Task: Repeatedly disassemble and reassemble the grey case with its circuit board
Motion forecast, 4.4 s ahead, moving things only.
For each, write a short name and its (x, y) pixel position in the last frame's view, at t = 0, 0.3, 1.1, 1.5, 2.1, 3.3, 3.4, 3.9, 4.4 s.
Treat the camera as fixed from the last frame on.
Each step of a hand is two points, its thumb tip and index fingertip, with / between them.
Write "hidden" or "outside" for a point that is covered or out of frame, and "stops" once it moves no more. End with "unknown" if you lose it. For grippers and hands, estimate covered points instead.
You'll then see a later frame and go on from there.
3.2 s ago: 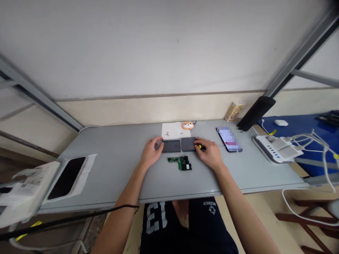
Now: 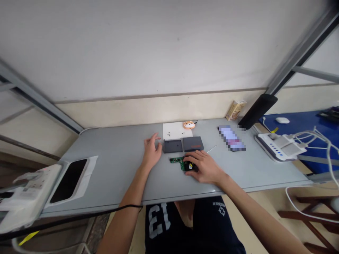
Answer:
green circuit board: (182, 163) (176, 139) (174, 145) stops
black and yellow screwdriver: (193, 164) (186, 141) (183, 146) (187, 142) (196, 128) (196, 131) (195, 131) (193, 132) (192, 132)
left hand: (159, 143)/(160, 134) (160, 144)/(162, 140) (162, 144)/(164, 142) (166, 141)/(169, 138) (177, 150)/(178, 135) (178, 146)/(177, 140) (176, 144)/(176, 140) (175, 141)/(176, 142) (180, 150)/(179, 137)
right hand: (187, 173)/(184, 162) (180, 149)/(179, 143) (178, 151)/(177, 146) (183, 143)/(179, 138) (200, 122)/(197, 127) (204, 121)/(197, 129) (203, 121)/(197, 130) (200, 122)/(195, 129) (193, 127)/(195, 127)

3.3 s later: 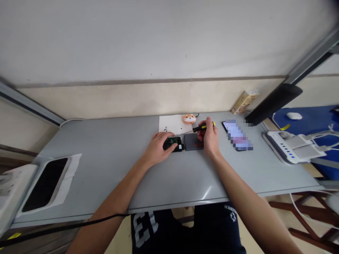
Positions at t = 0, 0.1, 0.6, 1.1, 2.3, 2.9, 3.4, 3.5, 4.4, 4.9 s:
black and yellow screwdriver: (198, 128) (197, 129) (194, 130) (193, 131) (182, 125) (185, 126) (185, 126) (187, 128) (186, 125) (189, 124)
left hand: (175, 145)/(175, 137) (174, 142)/(174, 138) (173, 140)/(173, 140) (178, 150)/(177, 134) (177, 150)/(177, 145) stops
right hand: (209, 117)/(200, 126) (208, 117)/(199, 127) (204, 118)/(196, 126) (195, 124)/(197, 124) (176, 120)/(181, 122) (190, 112)/(189, 119) (194, 112)/(187, 117) (190, 114)/(190, 119) (194, 111)/(181, 115) (195, 111)/(186, 118)

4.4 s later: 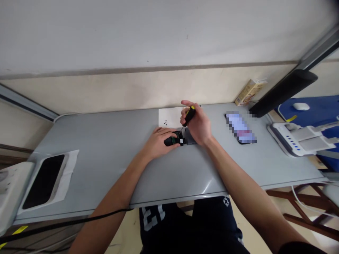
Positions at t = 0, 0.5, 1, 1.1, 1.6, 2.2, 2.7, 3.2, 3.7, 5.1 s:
left hand: (179, 144)/(178, 138) (179, 144)/(178, 138) (179, 144)/(178, 138) (179, 144)/(178, 138) (179, 144)/(177, 138) (179, 143)/(178, 138) (179, 144)/(178, 138) (179, 144)/(178, 139) (179, 144)/(178, 139) (167, 130)/(168, 130)
right hand: (197, 102)/(182, 107) (198, 102)/(187, 110) (196, 104)/(188, 111) (197, 102)/(185, 109) (201, 101)/(189, 111) (199, 101)/(185, 109) (198, 103)/(188, 111) (200, 102)/(191, 111) (194, 105)/(189, 112) (195, 104)/(188, 112)

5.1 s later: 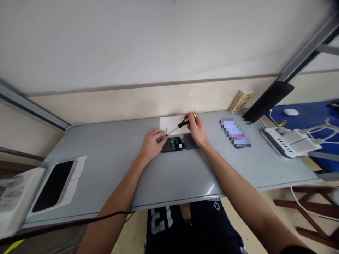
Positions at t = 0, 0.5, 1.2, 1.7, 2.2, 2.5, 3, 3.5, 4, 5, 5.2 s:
black and yellow screwdriver: (182, 123) (181, 124) (181, 125) (180, 126) (178, 128) (175, 130) (169, 127) (162, 126) (169, 125) (168, 127) (168, 128)
right hand: (191, 112)/(185, 119) (189, 113)/(183, 119) (189, 113)/(184, 120) (185, 116)/(181, 122) (181, 119)/(179, 124) (177, 122)/(176, 125) (164, 121)/(167, 125) (156, 118)/(164, 123) (167, 113)/(172, 120) (164, 117)/(169, 122) (164, 117)/(169, 122)

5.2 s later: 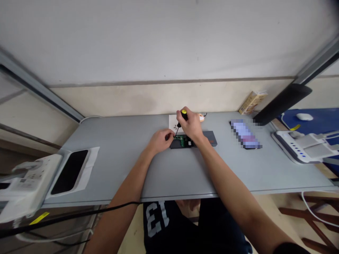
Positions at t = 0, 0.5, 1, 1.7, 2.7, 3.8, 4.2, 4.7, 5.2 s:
right hand: (177, 112)/(181, 118) (178, 112)/(183, 118) (179, 108)/(179, 112) (188, 103)/(180, 109) (190, 103)/(184, 109) (187, 105)/(187, 112) (188, 104)/(182, 110) (191, 103)/(184, 109) (189, 104)/(185, 110)

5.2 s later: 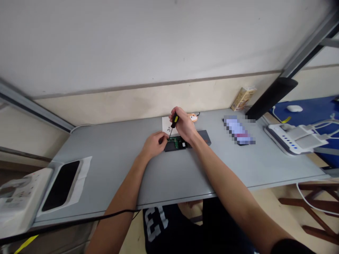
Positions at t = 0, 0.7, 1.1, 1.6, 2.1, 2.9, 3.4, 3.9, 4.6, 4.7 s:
grey case bottom tray: (175, 144) (175, 144) (175, 144) (175, 144) (177, 144) (178, 144) (182, 145) (183, 147) (181, 142) (181, 142)
grey case top cover: (201, 138) (201, 138) (201, 138) (201, 138) (201, 138) (201, 140) (186, 143) (183, 143) (181, 138) (180, 137)
black and yellow screwdriver: (174, 123) (177, 123) (175, 124) (176, 124) (178, 124) (212, 136) (195, 140) (199, 122) (187, 128) (187, 127)
left hand: (166, 138)/(169, 139) (166, 138)/(169, 139) (166, 138)/(169, 139) (166, 139)/(169, 139) (167, 140)/(170, 139) (171, 152)/(169, 133) (177, 155)/(173, 133) (178, 153)/(175, 139) (170, 138)/(170, 144) (169, 137)/(168, 146)
right hand: (178, 106)/(175, 113) (173, 109)/(176, 115) (173, 109)/(176, 116) (172, 109)/(177, 115) (171, 113)/(178, 116) (205, 146)/(199, 135) (192, 151)/(186, 140) (212, 110)/(199, 118) (192, 122)/(187, 126) (192, 122)/(187, 126)

